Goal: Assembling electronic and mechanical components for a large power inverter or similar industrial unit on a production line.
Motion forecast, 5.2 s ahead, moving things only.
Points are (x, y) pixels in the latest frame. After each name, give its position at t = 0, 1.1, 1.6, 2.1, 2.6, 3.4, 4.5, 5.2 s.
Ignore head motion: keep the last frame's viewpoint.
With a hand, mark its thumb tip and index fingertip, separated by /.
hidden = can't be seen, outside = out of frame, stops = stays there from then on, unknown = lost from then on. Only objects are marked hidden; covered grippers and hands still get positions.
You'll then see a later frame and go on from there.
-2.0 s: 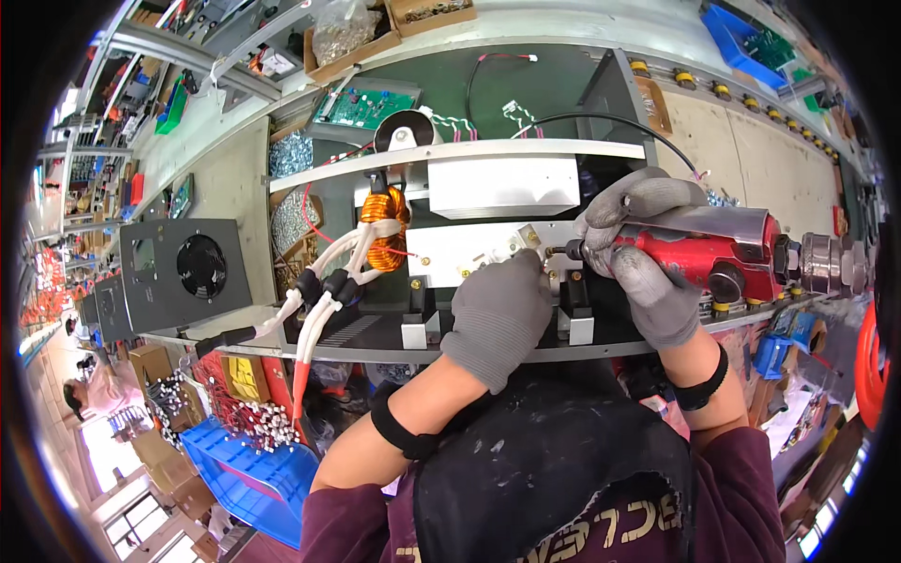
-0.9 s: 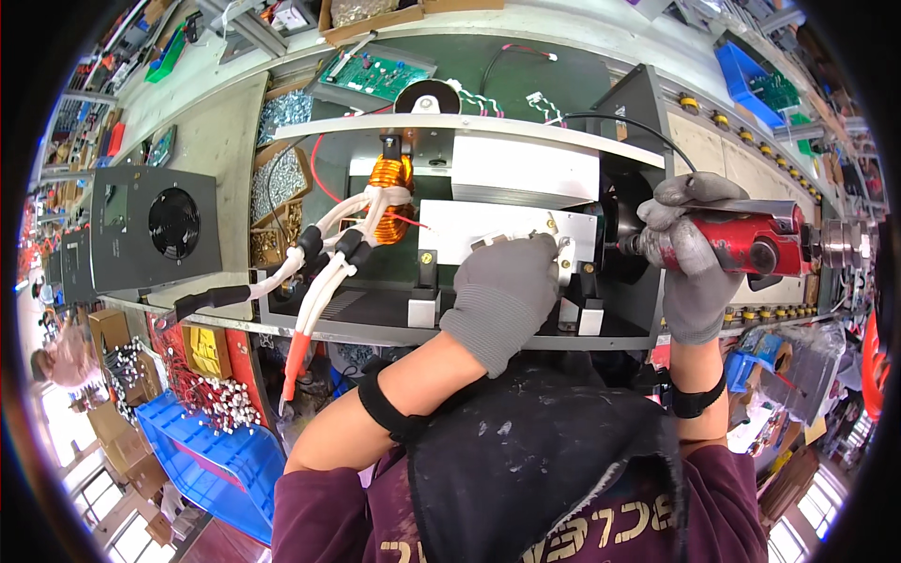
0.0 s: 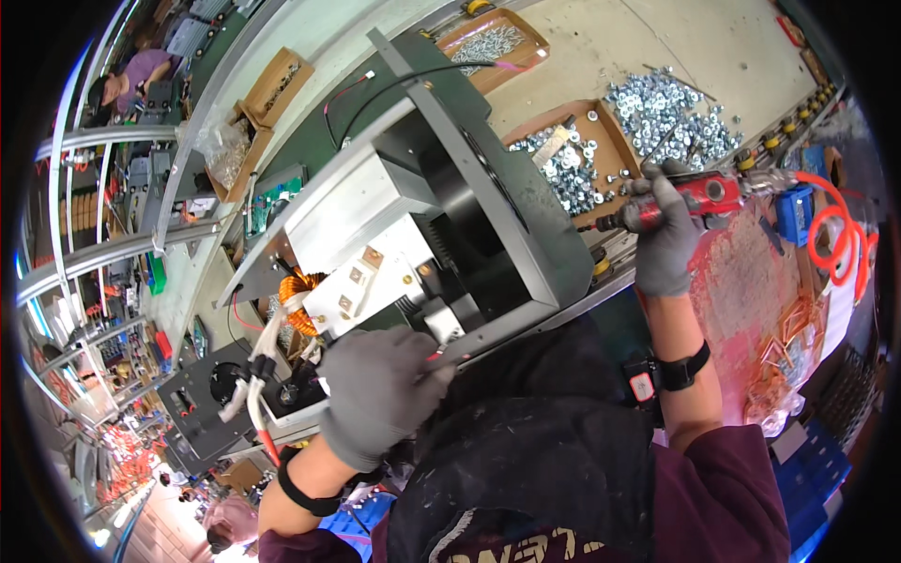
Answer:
red pneumatic screwdriver: (687, 198) (690, 163) (603, 145) (616, 132) (603, 144) (593, 131) (692, 144) (358, 429)
open inverter chassis with copper coil: (380, 260) (362, 216) (373, 253) (391, 266) stops
small green circuit board with wires: (436, 359) (338, 330) (443, 354) (381, 365) (370, 379) (375, 373) (402, 344) (398, 369)
left hand: (443, 370)/(423, 360) (372, 357)/(349, 330) (452, 377)/(434, 359) (387, 309)/(414, 311) (344, 311)/(387, 300) (345, 300)/(385, 291) (381, 271)/(417, 258) (353, 284)/(403, 286)
right hand: (661, 179)/(665, 161) (655, 143)/(651, 131) (569, 139)/(579, 127) (563, 139)/(575, 111) (557, 153)/(566, 124) (550, 140)/(558, 117) (624, 142)/(628, 93) (371, 486)/(260, 240)

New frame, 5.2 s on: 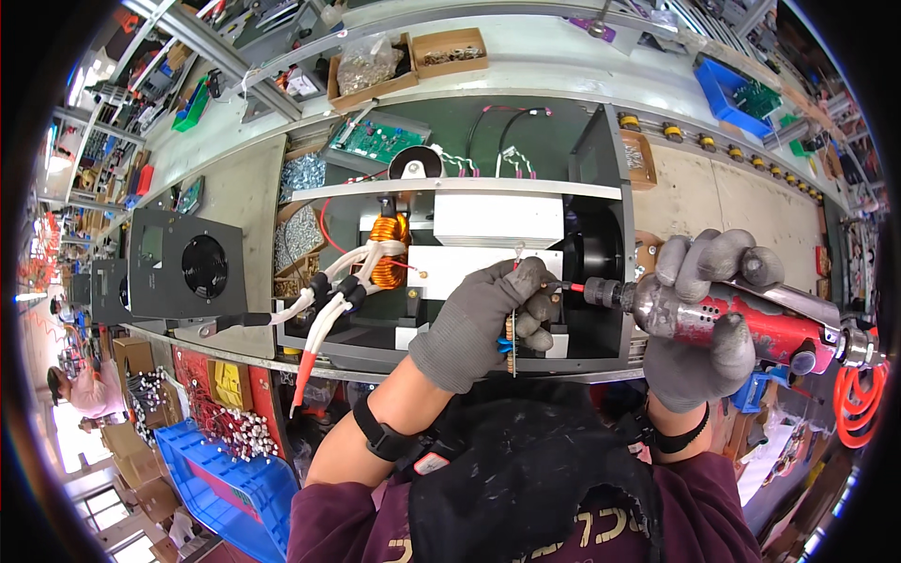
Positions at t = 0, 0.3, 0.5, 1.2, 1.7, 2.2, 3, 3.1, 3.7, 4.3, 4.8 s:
red pneumatic screwdriver: (732, 321) (718, 330) (715, 325) (704, 284) (669, 280) (661, 276) (613, 280) (611, 281) (614, 265) (625, 251) (631, 243)
small green circuit board with wires: (510, 345) (494, 345) (496, 342) hidden hidden hidden hidden hidden hidden (515, 291) (510, 256)
left hand: (533, 260)/(551, 285) (520, 261)/(539, 290) (523, 257)/(540, 295) (527, 280)/(528, 293) (534, 302)/(527, 318) (536, 292)/(520, 310) (525, 307)/(522, 298) (525, 307)/(522, 298) (518, 308)/(520, 292) (491, 318)/(500, 294) (475, 247)/(477, 239)
right hand: (735, 342)/(760, 259) (675, 346)/(717, 267) (672, 342)/(711, 267) (672, 301)/(696, 225) (608, 280)/(629, 225) (601, 278)/(624, 227) (538, 274)/(544, 242) (537, 274)/(543, 242) (533, 264)/(546, 235) (541, 256)/(544, 226) (552, 256)/(561, 214)

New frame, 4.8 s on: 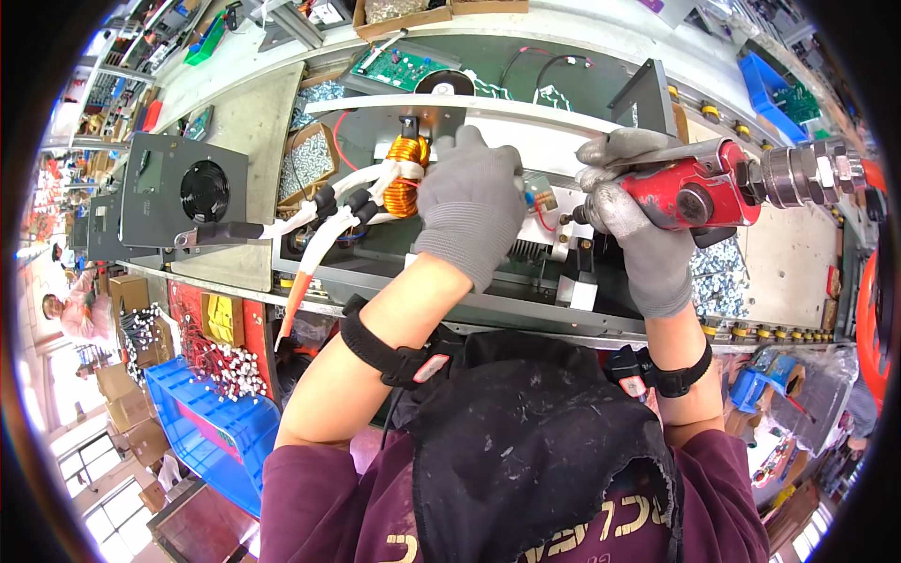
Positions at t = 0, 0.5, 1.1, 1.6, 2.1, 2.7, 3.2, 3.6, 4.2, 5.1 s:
red pneumatic screwdriver: (687, 191) (680, 204) (766, 268) (694, 353) (475, 484) (577, 508) (711, 407) (773, 343) (694, 239) (651, 234)
small green circuit board with wires: (539, 194) (509, 223) stops
white cable with red sleeve: (313, 255) (313, 255) (313, 255) (313, 255) (313, 255) (313, 255) (313, 203) (364, 43) (467, 179) (506, 171)
brass bolt: hidden hidden hidden hidden hidden (461, 344) (468, 283) (546, 238) (525, 166) (517, 151)
left hand: (503, 179)/(506, 171) (468, 303)/(479, 287) (335, 249)/(341, 238) (308, 250)/(312, 240) (369, 332)/(386, 343) (470, 297)/(471, 337) (331, 242)/(321, 203) (375, 42)/(392, 47) (451, 184)/(450, 179) (486, 172)/(487, 167)
right hand: (599, 191)/(613, 146) (613, 193)/(626, 145) (780, 251)/(774, 183) (762, 444)/(789, 293) (436, 561)/(509, 536) (504, 520)/(567, 500) (694, 497)/(791, 407) (769, 380)/(806, 307) (664, 246)/(704, 224) (573, 233)/(640, 193)

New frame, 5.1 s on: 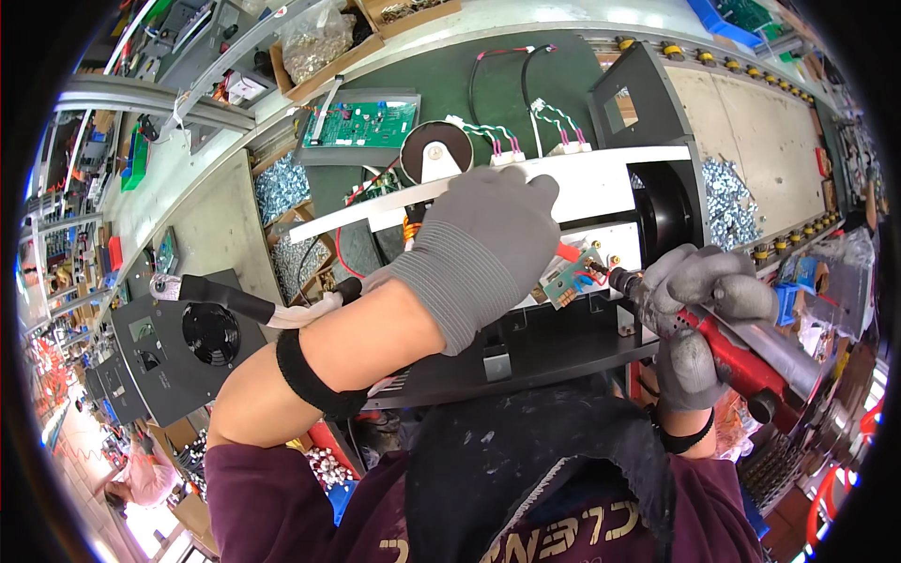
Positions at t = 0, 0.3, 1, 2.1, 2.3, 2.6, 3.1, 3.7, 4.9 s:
red pneumatic screwdriver: (739, 352) (730, 309) (769, 511) (776, 539) (804, 491) (842, 414) (823, 452) (801, 457) (752, 348)
small green circuit board with wires: (570, 280) (570, 280) (570, 280) (570, 280) (570, 280) (570, 280) (577, 261) (570, 281) (570, 281)
white cable with red sleeve: (549, 242) (551, 238) (492, 236) (543, 250) (516, 222) (548, 187) stops
white cable with black sleeve: (279, 315) (279, 315) (279, 315) (279, 315) (279, 315) (279, 315) (279, 315) (255, 331) (470, 220)
brass bolt: (593, 266) (578, 263) (593, 338) (621, 485) (672, 432) (723, 333) (711, 390) (635, 394) (587, 305)
left hand: (522, 242)/(521, 236) (527, 222)/(520, 223) (581, 276)/(601, 265) (578, 236)/(551, 212) (519, 198)/(524, 123) (547, 195)/(500, 149) (562, 295)/(522, 286) (256, 313)/(242, 285) (509, 285)/(527, 270)
right hand: (676, 363)/(722, 298) (641, 295)/(685, 240) (742, 542)/(819, 489) (744, 542)/(817, 509) unknown

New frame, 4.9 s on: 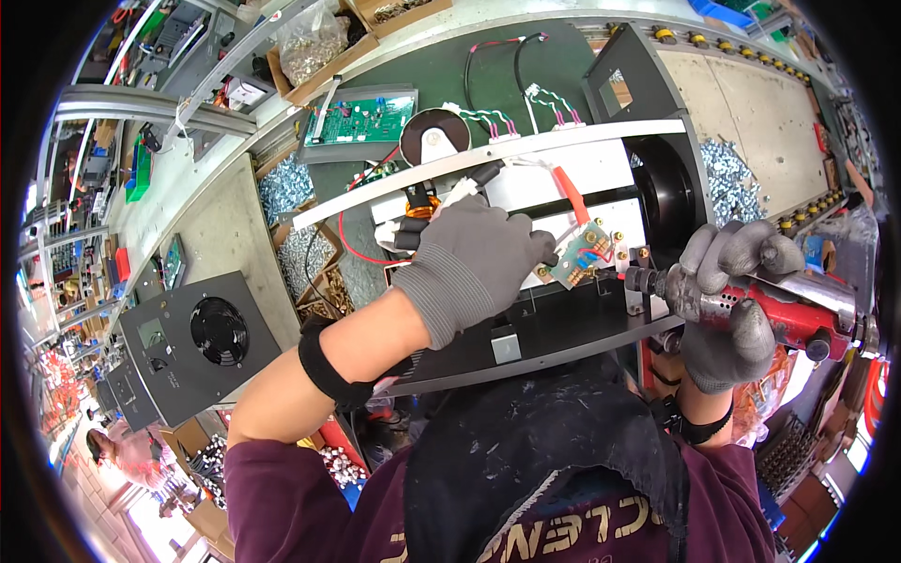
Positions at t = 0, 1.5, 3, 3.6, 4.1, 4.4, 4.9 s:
red pneumatic screwdriver: (760, 307) (705, 301) (739, 280) (727, 249) (740, 257) (740, 235) (730, 308)
open inverter chassis with copper coil: (514, 253) (514, 253) (514, 253) (514, 253) (514, 253) (516, 250) (571, 227)
white cable with red sleeve: (542, 165) (565, 173) (578, 182) (578, 181) (702, 138) stops
white cable with black sleeve: (472, 204) (529, 226) (525, 230) (518, 228) (498, 244) stops
brass bolt: (588, 273) (533, 271) hidden hidden hidden hidden hidden
dark green work pallet: (453, 70) (453, 70) (453, 70) (453, 70) (453, 70) (451, 65) (491, 54)
left hand: (513, 267)/(530, 252) (529, 229)/(552, 196) (533, 227)/(568, 177) (533, 222)/(564, 178) (455, 210)/(448, 159) (460, 190)/(443, 155) (545, 170)/(533, 113)
right hand: (746, 327)/(773, 231) (630, 298)/(662, 217) (693, 272)/(726, 182) (646, 230)/(674, 188) (647, 232)/(672, 190) (655, 222)/(665, 165) (764, 299)/(751, 250)

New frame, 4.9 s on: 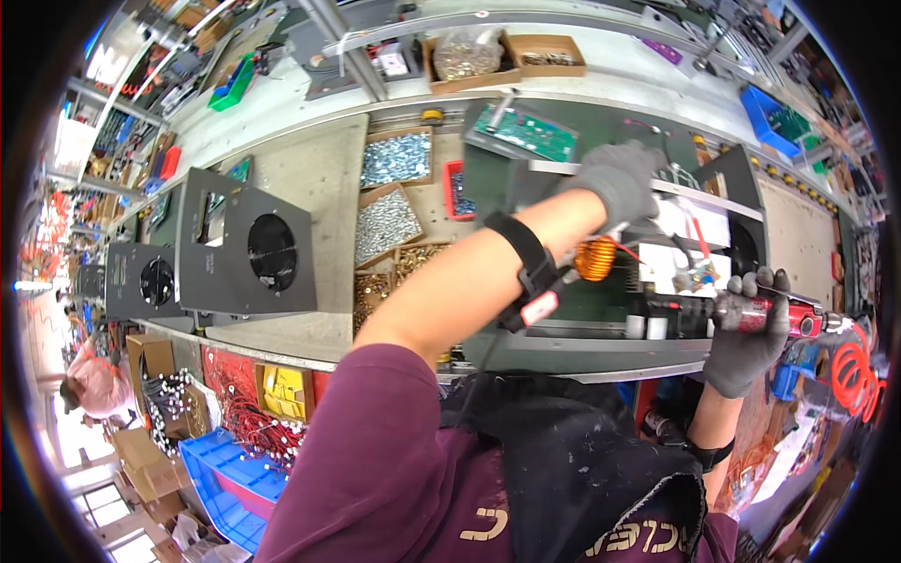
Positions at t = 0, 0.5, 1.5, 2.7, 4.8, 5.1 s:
red pneumatic screwdriver: (760, 314) (754, 320) (754, 316) (789, 308) hidden (797, 284)
open inverter chassis with copper coil: (648, 260) (699, 258) stops
dark green work pallet: (608, 124) (661, 142) stops
left hand: (650, 207)/(649, 168) (448, 204)/(444, 201) (424, 251)/(422, 250) (466, 164)/(482, 166) (307, 378)/(288, 381) (296, 369)/(288, 377)
right hand: (782, 305)/(774, 274) (784, 313)/(771, 290) (787, 299)/(781, 287) (817, 298)/(810, 272) unknown

